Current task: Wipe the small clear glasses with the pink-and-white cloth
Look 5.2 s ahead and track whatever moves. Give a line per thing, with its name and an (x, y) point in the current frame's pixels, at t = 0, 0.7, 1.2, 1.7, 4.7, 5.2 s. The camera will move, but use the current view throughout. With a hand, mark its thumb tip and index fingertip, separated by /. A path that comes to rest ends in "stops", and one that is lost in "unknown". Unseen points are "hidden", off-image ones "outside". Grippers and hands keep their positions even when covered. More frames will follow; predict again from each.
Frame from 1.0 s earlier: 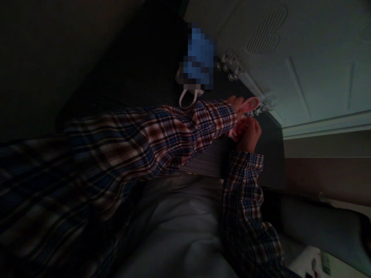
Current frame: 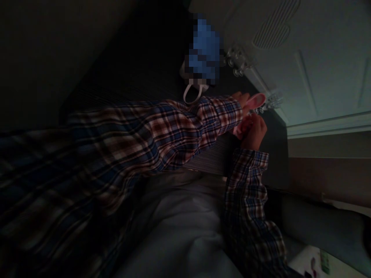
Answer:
left hand: (259, 102)/(245, 108) (251, 103)/(246, 106) (250, 106)/(245, 107) (248, 105)/(246, 106) unknown

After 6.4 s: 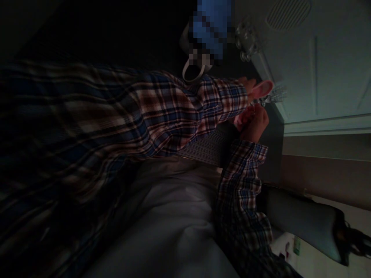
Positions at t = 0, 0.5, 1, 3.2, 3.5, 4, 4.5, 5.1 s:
pink-and-white cloth: (250, 107) (249, 107) (249, 107) (243, 104) (238, 103) (232, 98) (235, 100) (237, 103)
small clear stemmed glass: hidden hidden hidden (251, 104) (249, 103) (246, 98) (241, 105) (243, 113)
right hand: (261, 103)/(250, 112) (262, 103)/(250, 111) (261, 103)/(250, 111) (260, 103)/(248, 109) (257, 104)/(244, 108) (245, 104)/(237, 106) (242, 108)/(235, 109) (244, 120)/(240, 121)

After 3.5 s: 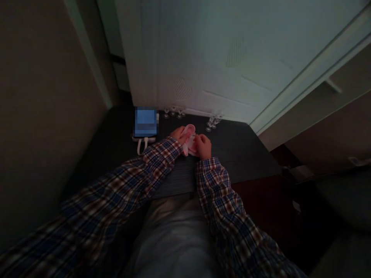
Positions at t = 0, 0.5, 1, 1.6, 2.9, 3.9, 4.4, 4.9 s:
small clear stemmed glass: (193, 137) (188, 137) (187, 143) (193, 146) hidden (187, 142) (188, 140) (188, 137)
left hand: (190, 133)/(188, 134) (181, 132)/(181, 134) (182, 134)/(179, 135) (181, 133)/(180, 136) (191, 137)/(195, 132) (173, 120)/(162, 108) (179, 132)/(175, 124) (184, 133)/(183, 130)
right hand: (197, 135)/(194, 142) (189, 141)/(188, 144) (188, 144)/(187, 146) (196, 149)/(195, 151) (190, 143)/(189, 147) (190, 143)/(189, 145) (192, 141)/(190, 144) (192, 140)/(187, 138)

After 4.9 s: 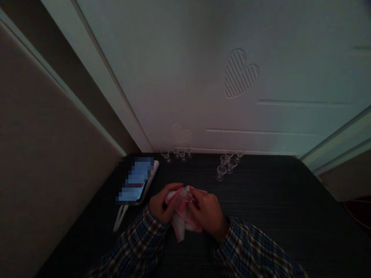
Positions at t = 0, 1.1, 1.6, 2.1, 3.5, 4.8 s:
pink-and-white cloth: (182, 210) (183, 213) (185, 212) (192, 213) (192, 206) (194, 214)
small clear stemmed glass: (188, 195) (187, 195) (186, 194) (193, 191) (195, 192) (198, 188)
left hand: (177, 196)/(180, 186) (185, 200)/(184, 186) (183, 196)/(183, 192) (189, 198)/(190, 189) (188, 192)/(190, 195) (191, 191)/(192, 190)
right hand: (191, 201)/(187, 195) (191, 201)/(191, 198) (192, 197)/(191, 193) (201, 190)/(199, 184) (198, 189)/(195, 192) (202, 194)/(201, 194)

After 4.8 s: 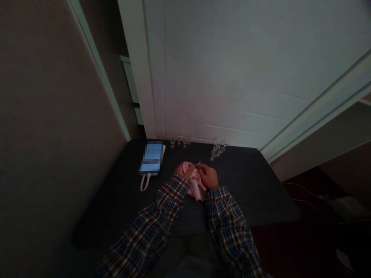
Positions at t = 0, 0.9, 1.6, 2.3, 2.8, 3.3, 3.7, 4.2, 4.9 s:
pink-and-white cloth: (195, 182) (191, 188) (189, 193) (184, 194) (195, 178) (193, 178) (195, 183) stops
small clear stemmed glass: (197, 166) (193, 174) (191, 177) (188, 173) (176, 167) (187, 179) hidden hidden hidden
left hand: (193, 167)/(193, 167) (188, 175)/(187, 175) (186, 180)/(184, 181) (183, 178)/(180, 175) (176, 177)/(172, 172) (191, 182)/(188, 177) (192, 185)/(190, 177) (190, 184)/(190, 177) (189, 186)/(192, 177)
right hand: (201, 169)/(198, 171) (200, 176)/(197, 176) (198, 179)/(195, 179) (191, 185)/(188, 183) (203, 176)/(200, 179) (202, 177)/(199, 176) (205, 178)/(200, 176) (207, 179)/(197, 176) (199, 179)/(195, 175)

